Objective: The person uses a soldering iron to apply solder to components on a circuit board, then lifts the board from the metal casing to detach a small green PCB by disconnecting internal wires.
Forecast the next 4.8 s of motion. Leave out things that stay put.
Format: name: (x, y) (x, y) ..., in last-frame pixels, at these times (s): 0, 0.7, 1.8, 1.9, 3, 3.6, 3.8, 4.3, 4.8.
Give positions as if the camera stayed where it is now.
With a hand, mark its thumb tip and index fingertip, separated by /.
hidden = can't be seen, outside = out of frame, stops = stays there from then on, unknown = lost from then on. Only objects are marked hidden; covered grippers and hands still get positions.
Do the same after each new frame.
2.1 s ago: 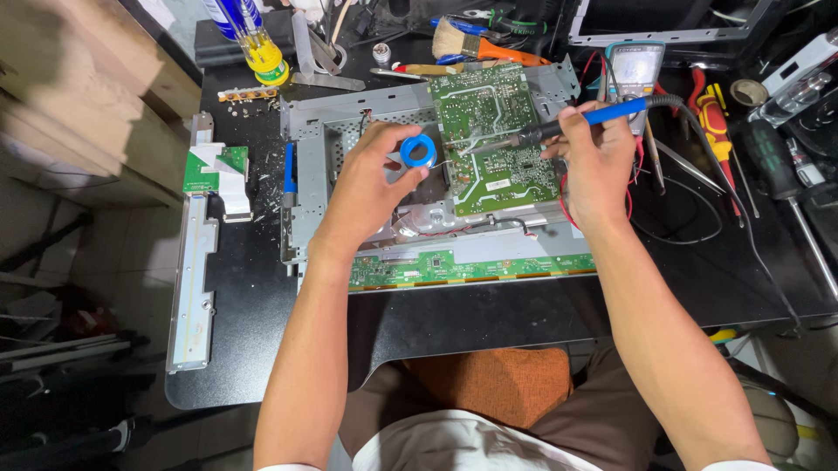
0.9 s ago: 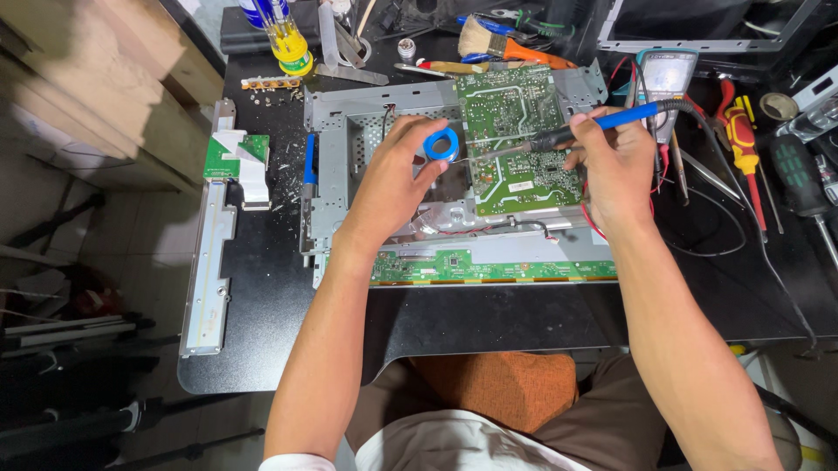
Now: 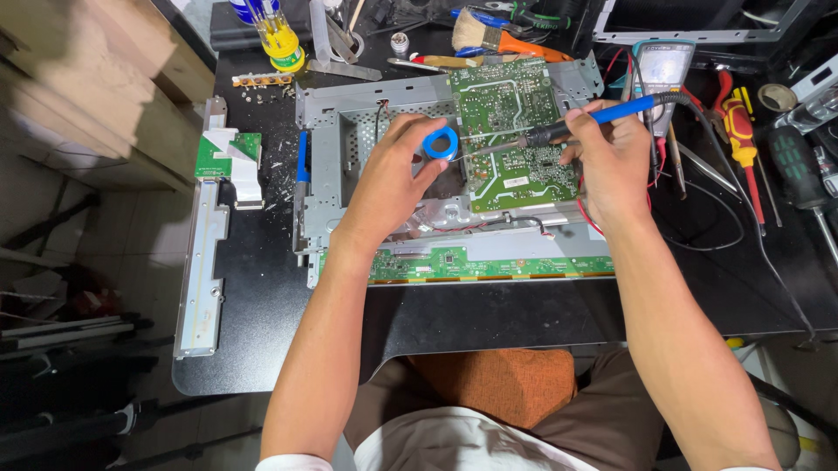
blue-handled soldering iron: (563, 128) (562, 129) (570, 127) (573, 127) (532, 110) (565, 79) (591, 80) (583, 118) (575, 125)
blue solder wire spool: (440, 143) (437, 138) (437, 138) (438, 138) (471, 142) (390, 109) (396, 115) (417, 127) (423, 131)
left hand: (445, 166)/(445, 120) (442, 161)/(441, 117) (443, 162)/(441, 116) (444, 162)/(444, 117) (491, 167)/(471, 126) (414, 121)/(389, 86) (415, 130)/(393, 93) (425, 146)/(417, 105) (433, 150)/(426, 108)
right hand: (574, 113)/(577, 114) (573, 114)/(576, 114) (585, 108)/(589, 111) (588, 109)/(593, 112) (503, 148)/(504, 133) (558, 104)/(556, 97) (595, 87)/(621, 63) (604, 103)/(618, 97) (596, 109)/(608, 104)

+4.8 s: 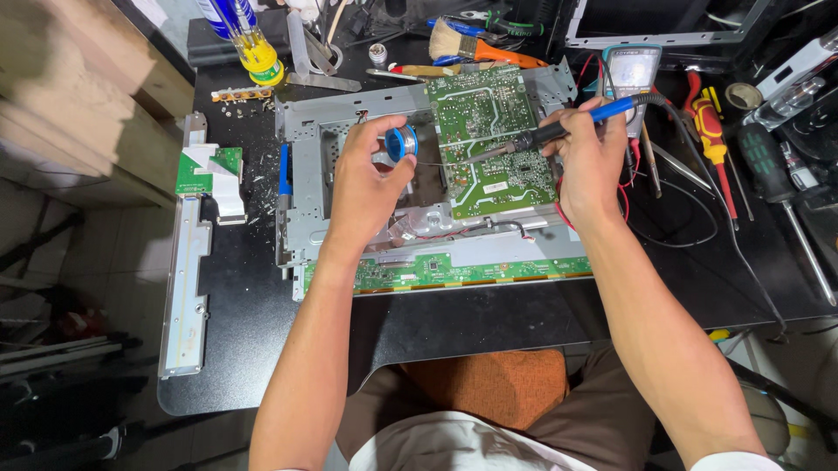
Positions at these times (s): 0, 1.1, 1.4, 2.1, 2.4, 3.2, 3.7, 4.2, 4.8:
blue solder wire spool: (401, 143) (400, 143) (400, 144) (400, 145) (403, 148) (412, 153) (417, 155) (406, 147) (393, 163)
left hand: (412, 160)/(403, 120) (411, 162)/(403, 120) (410, 161)/(403, 120) (413, 161)/(404, 123) (417, 164)/(404, 126) (429, 169)/(411, 133) (436, 171)/(415, 136) (425, 163)/(402, 129) (421, 173)/(408, 154)

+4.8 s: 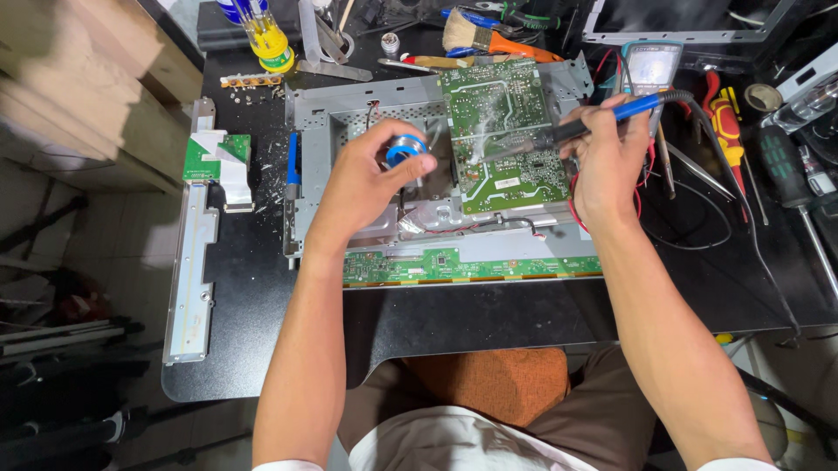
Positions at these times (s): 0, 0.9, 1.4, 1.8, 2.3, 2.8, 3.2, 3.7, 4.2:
blue-handled soldering iron: (574, 128) (527, 104) (519, 105) (548, 93) (585, 87) (575, 117) (568, 126) stops
blue solder wire spool: (406, 153) (446, 148) (427, 141) (400, 145) (374, 148) (396, 168) (405, 168) (410, 166) (410, 164)
left hand: (434, 164)/(421, 144) (460, 168)/(461, 124) (446, 146)/(428, 134) (400, 126)/(421, 122) (396, 160)/(399, 141) (416, 176)/(422, 166) (426, 169)/(430, 160) (436, 171)/(437, 148) (438, 171)/(437, 148)
right hand: (594, 112)/(608, 104) (486, 161)/(484, 134) (483, 169)/(488, 152) (529, 124)/(526, 112) (617, 87)/(639, 68) (604, 101)/(631, 77) (596, 108)/(635, 73) (590, 109)/(631, 72) (587, 108)/(624, 71)

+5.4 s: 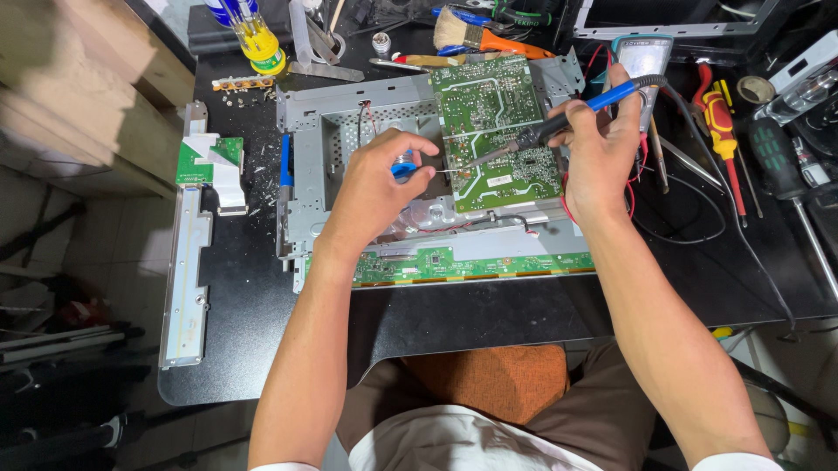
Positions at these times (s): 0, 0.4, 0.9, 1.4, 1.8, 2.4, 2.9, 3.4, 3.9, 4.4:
blue solder wire spool: (406, 166) (408, 169) (413, 170) (415, 169) (390, 156) (379, 155) (376, 161) (372, 163) (387, 166) (393, 164)
left hand: (433, 173)/(432, 150) (436, 175)/(435, 153) (439, 176)/(440, 152) (436, 173)/(440, 149) (411, 159)/(418, 132) (402, 164)/(396, 149) (396, 164)/(396, 157) (395, 163)/(408, 156) (413, 178)/(419, 156) (420, 174)/(421, 150)

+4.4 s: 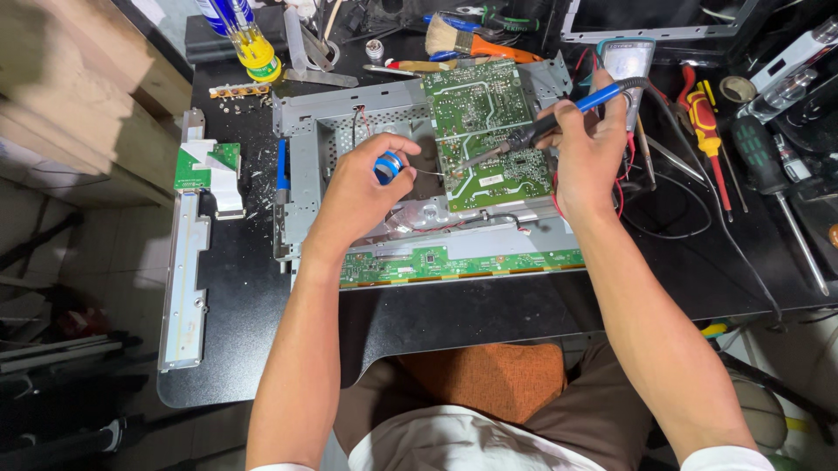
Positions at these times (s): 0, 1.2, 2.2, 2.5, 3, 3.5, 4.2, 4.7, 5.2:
blue-handled soldering iron: (545, 124) (538, 129) (539, 129) (538, 129) (538, 129) (558, 114) (562, 108) (566, 101) (569, 81)
blue solder wire spool: (388, 166) (397, 166) (398, 167) (401, 167) (391, 162) (359, 149) (345, 144) (319, 132) (284, 135)
left hand: (414, 175)/(414, 153) (418, 177)/(422, 151) (417, 178)/(421, 155) (420, 178)/(422, 155) (415, 168)/(415, 147) (392, 150)/(384, 125) (382, 138)/(359, 123) (348, 129)/(323, 114) (311, 139)/(273, 116)
right hand: (565, 105)/(600, 68) (556, 109)/(589, 73) (556, 109)/(589, 74) (557, 108)/(588, 74) (555, 110)/(588, 75) (586, 96)/(614, 74) (595, 90)/(614, 76) stops

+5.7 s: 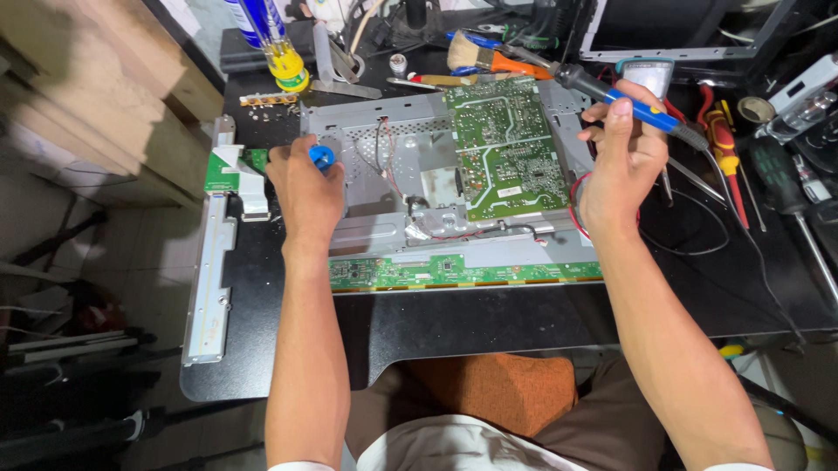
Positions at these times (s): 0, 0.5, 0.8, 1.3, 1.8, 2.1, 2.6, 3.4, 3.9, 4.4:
blue-handled soldering iron: (596, 89) (599, 89) (594, 92) (653, 79) outside outside outside outside hidden hidden
blue solder wire spool: (321, 157) (273, 156) (291, 165) hidden hidden hidden hidden hidden hidden (398, 124)
left hand: (339, 169)/(312, 138) (286, 167)/(260, 141) (280, 176)/(283, 150) (322, 146)/(323, 118) (726, 185)/(740, 160) outside outside outside outside (565, 69)/(558, 60)
right hand: (619, 103)/(618, 84) (620, 103)/(619, 87) (615, 109)/(612, 99) (685, 99)/(684, 81) outside outside outside outside outside (720, 56)/(707, 57)

